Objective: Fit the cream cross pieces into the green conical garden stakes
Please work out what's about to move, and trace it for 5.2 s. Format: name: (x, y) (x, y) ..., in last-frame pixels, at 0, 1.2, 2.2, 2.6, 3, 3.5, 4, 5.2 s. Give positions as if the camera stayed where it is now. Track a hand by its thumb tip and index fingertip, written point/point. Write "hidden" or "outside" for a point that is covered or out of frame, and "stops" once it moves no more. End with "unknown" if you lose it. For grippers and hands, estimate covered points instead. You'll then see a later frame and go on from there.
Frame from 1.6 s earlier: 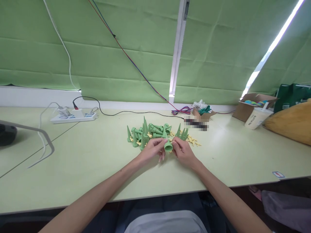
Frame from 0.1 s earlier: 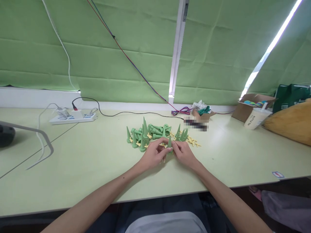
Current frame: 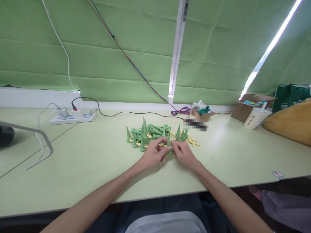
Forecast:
green conical garden stake: (169, 144) (166, 146) (166, 145) (166, 145) (166, 144) (166, 145) (165, 143) (161, 152)
cream cross piece: hidden (168, 142) (167, 152) (167, 151) (167, 152) (168, 152) (167, 148) (169, 148)
left hand: (172, 148)/(168, 147) (169, 140)/(167, 146) (168, 141)/(170, 150) (169, 141)/(169, 150) (168, 142)/(169, 150) (168, 141)/(168, 150) (167, 141)/(163, 147) (162, 144)/(162, 144)
right hand: (171, 142)/(178, 152) (170, 144)/(175, 152) (166, 153)/(172, 157) (165, 152)/(171, 156) (166, 154)/(171, 157) (164, 153)/(174, 156) (164, 152)/(171, 154) (169, 150)/(167, 148)

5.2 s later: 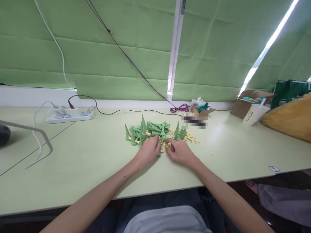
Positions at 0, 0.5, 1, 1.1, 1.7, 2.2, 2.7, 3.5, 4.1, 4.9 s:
left hand: (161, 141)/(161, 141) (159, 139)/(159, 147) (163, 140)/(160, 147) (164, 140)/(160, 147) (163, 139)/(160, 147) (164, 139)/(160, 147) (163, 140)/(162, 144) (166, 138)/(167, 142) (164, 138)/(164, 143) (162, 144)/(161, 148)
right hand: (167, 147)/(166, 145) (168, 148)/(167, 146) (168, 149)/(169, 149) (168, 150)/(169, 149) (170, 148)/(169, 150) (169, 150)/(169, 152) (169, 150)/(168, 151) (170, 139)/(169, 140) (168, 141)/(167, 143) (169, 139)/(169, 141)

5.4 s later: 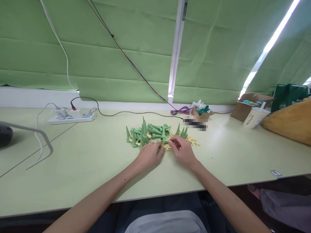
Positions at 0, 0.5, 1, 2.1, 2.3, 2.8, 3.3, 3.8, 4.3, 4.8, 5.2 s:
left hand: (163, 148)/(161, 152) (163, 146)/(163, 148) (162, 141)/(165, 141) (164, 142)/(167, 143) (164, 142)/(167, 144) (165, 142)/(167, 144) (166, 143)/(168, 145) (167, 144)/(170, 145) (164, 141)/(166, 143) stops
right hand: (170, 142)/(170, 144) (171, 142)/(171, 144) (172, 142)/(172, 146) (169, 144)/(168, 147) (169, 144)/(168, 148) (169, 143)/(170, 149) (170, 142)/(174, 151) (169, 141)/(175, 152) (170, 142)/(169, 147) (170, 142)/(168, 145) (170, 142)/(171, 148)

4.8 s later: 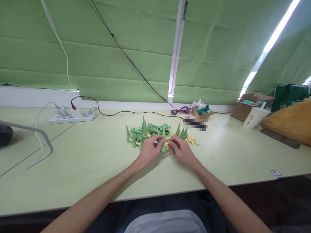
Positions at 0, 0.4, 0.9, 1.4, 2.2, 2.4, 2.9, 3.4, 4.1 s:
right hand: (170, 142)/(168, 145) (170, 142)/(171, 148) (170, 140)/(175, 150) (168, 143)/(170, 148) (168, 143)/(168, 147) (169, 142)/(172, 150) (168, 143)/(168, 146) (168, 142)/(173, 149) (169, 142)/(173, 150)

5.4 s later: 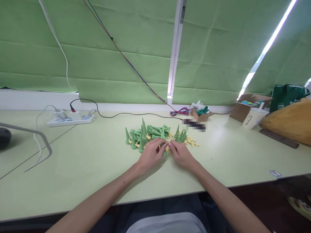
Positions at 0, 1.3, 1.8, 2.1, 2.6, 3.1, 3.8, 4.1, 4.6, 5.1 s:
right hand: (169, 144)/(173, 151) (168, 147)/(168, 149) (167, 147)/(166, 147) (168, 147)/(167, 148) (167, 147)/(167, 149) (168, 148)/(166, 148) (167, 148)/(167, 150) stops

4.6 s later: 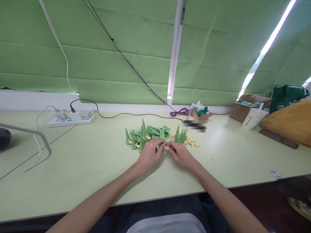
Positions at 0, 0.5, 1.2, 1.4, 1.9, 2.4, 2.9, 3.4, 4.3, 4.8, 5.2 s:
green conical garden stake: (164, 151) (165, 151) (165, 146) (165, 148) (167, 149) (170, 148) (170, 149) (172, 140) (174, 128) (173, 130) (173, 131)
left hand: (164, 144)/(166, 146) (164, 144)/(166, 147) (168, 148)/(165, 134) (169, 152)/(168, 136) (168, 154)/(170, 139) (169, 154)/(167, 158) (171, 162)/(167, 168) stops
right hand: (167, 148)/(168, 151) (167, 148)/(168, 152) (170, 142)/(170, 146) (168, 145)/(168, 148) (168, 145)/(171, 148) (172, 143)/(175, 147) (170, 146)/(171, 149) (166, 142)/(165, 144) (177, 121)/(175, 122) (176, 123)/(174, 125) (171, 118)/(172, 119)

